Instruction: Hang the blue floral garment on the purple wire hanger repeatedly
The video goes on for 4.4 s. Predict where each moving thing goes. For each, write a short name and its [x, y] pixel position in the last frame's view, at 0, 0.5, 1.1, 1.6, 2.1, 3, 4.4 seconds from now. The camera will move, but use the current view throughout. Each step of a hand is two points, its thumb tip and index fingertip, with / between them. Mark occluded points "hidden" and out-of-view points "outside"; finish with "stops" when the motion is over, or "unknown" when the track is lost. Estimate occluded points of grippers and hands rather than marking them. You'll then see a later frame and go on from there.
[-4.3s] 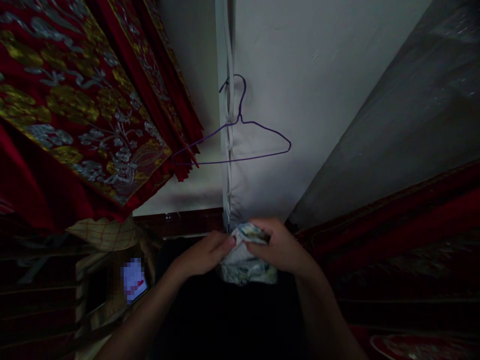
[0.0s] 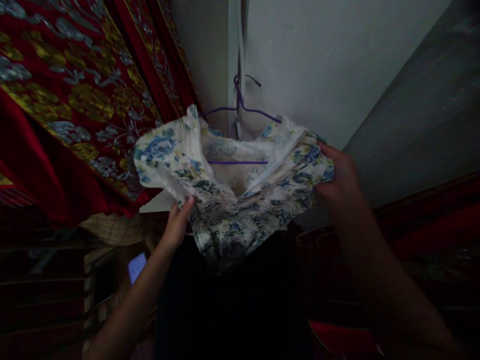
blue floral garment: [233, 195] [214, 197] [208, 192] [231, 187] [229, 188] [220, 186] [231, 219]
left hand: [189, 197]/[193, 193] [205, 221]/[204, 215] [200, 226]/[200, 221] [233, 238]/[233, 225] [228, 225]/[232, 227] [150, 148]/[159, 154] [212, 215]/[208, 219]
right hand: [314, 141]/[302, 147] [251, 221]/[242, 228] [235, 224]/[237, 233] [228, 229]/[228, 244] [240, 147]/[238, 158] [234, 190]/[233, 201] [246, 166]/[243, 155]

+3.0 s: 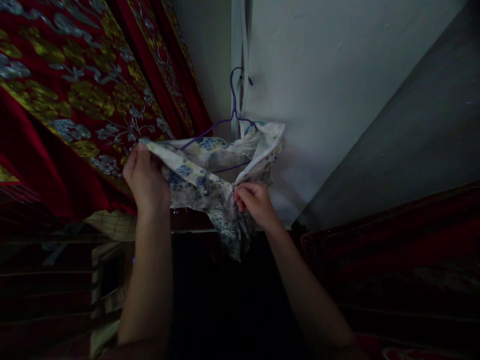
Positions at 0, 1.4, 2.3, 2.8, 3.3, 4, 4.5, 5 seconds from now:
blue floral garment: [221, 185] [233, 218] [237, 198] [254, 194] [239, 188] [196, 274] [224, 213] [225, 193]
purple wire hanger: [233, 134] [233, 134] [242, 136] [239, 128] [229, 124] [182, 185] [252, 162] [246, 134]
left hand: [150, 146]/[159, 152] [213, 214]/[210, 218] [197, 147]/[207, 140] [188, 136]/[191, 131] [196, 128]/[195, 131] [212, 141]/[232, 159] [187, 183]/[204, 185] [207, 213]/[205, 206]
right hand: [236, 189]/[235, 200] [249, 165]/[245, 153] [280, 170]/[288, 135] [307, 148]/[309, 159] [312, 135]/[289, 138] [240, 203]/[238, 155] [279, 192]/[293, 162] [278, 174]/[289, 136]

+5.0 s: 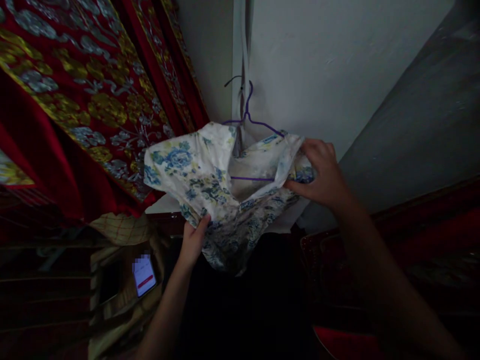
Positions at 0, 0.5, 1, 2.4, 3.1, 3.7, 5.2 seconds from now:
blue floral garment: [227, 195] [231, 194] [240, 191] [234, 192] [253, 236] [243, 212] [257, 205]
left hand: [209, 214]/[207, 208] [218, 236]/[217, 228] [245, 233]/[248, 232] [168, 186]/[169, 184] [241, 217]/[245, 224] [223, 222]/[221, 227] [222, 131]/[222, 130]
right hand: [278, 177]/[287, 141] [246, 219]/[246, 231] [243, 229]/[245, 243] [245, 216]/[246, 230] [258, 227]/[238, 222] [256, 163]/[253, 164] unknown

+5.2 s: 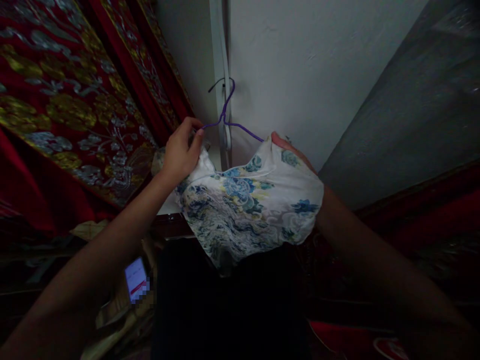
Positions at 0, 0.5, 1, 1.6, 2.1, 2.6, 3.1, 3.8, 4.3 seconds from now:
blue floral garment: [244, 205] [245, 198] [254, 188] [200, 238] [219, 181] [235, 191] [230, 187] [230, 186] [223, 187]
purple wire hanger: [227, 138] [235, 136] [258, 113] [183, 203] [207, 115] [224, 139] stops
left hand: [204, 131]/[205, 130] [190, 150]/[183, 163] [188, 124]/[197, 128] [182, 194]/[182, 201] [190, 170]/[193, 161] [236, 223]/[235, 225] [227, 233]/[208, 218] [243, 237]/[233, 233] [238, 215]/[233, 211]

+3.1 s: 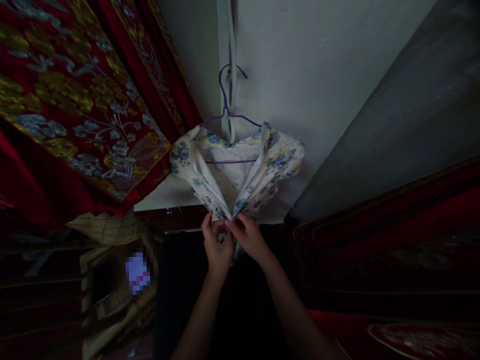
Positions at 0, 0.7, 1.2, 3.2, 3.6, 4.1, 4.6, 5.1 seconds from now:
blue floral garment: [234, 180] [234, 179] [228, 180] [231, 193] [248, 200] [251, 213] [227, 200] [231, 189]
left hand: [230, 226]/[211, 211] [246, 230]/[236, 226] [242, 208]/[237, 204] [184, 191]/[182, 196] [241, 201]/[223, 212] [236, 218]/[230, 226] [180, 196]/[174, 198] [183, 146]/[188, 136]
right hand: [226, 222]/[233, 229] [245, 176]/[246, 190] [245, 126]/[248, 145] [237, 224]/[238, 239] [248, 217]/[236, 207] [259, 176]/[253, 170] [256, 163]/[256, 164] [274, 154]/[284, 126]

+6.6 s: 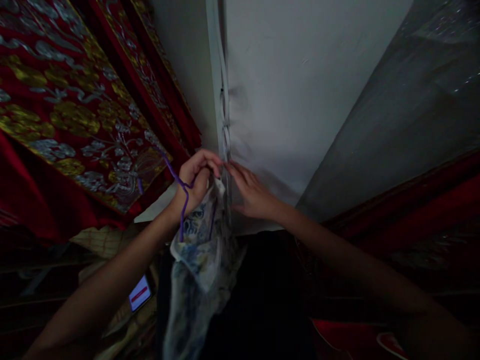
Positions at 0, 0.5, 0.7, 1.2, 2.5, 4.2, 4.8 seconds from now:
blue floral garment: [199, 265] [224, 203] [224, 190] [221, 203] [233, 194] [250, 263] [260, 214]
purple wire hanger: [185, 198] [252, 150] [243, 122] [231, 145] stops
left hand: [213, 174]/[222, 166] [187, 184]/[200, 185] [188, 201]/[197, 196] [209, 228]/[205, 222] [244, 254]/[244, 263] [241, 233]/[245, 235] [236, 239]/[232, 242]
right hand: [230, 205]/[222, 169] [269, 180]/[289, 150] [265, 162]/[281, 128] [253, 219]/[252, 216] [247, 189]/[242, 199] unknown

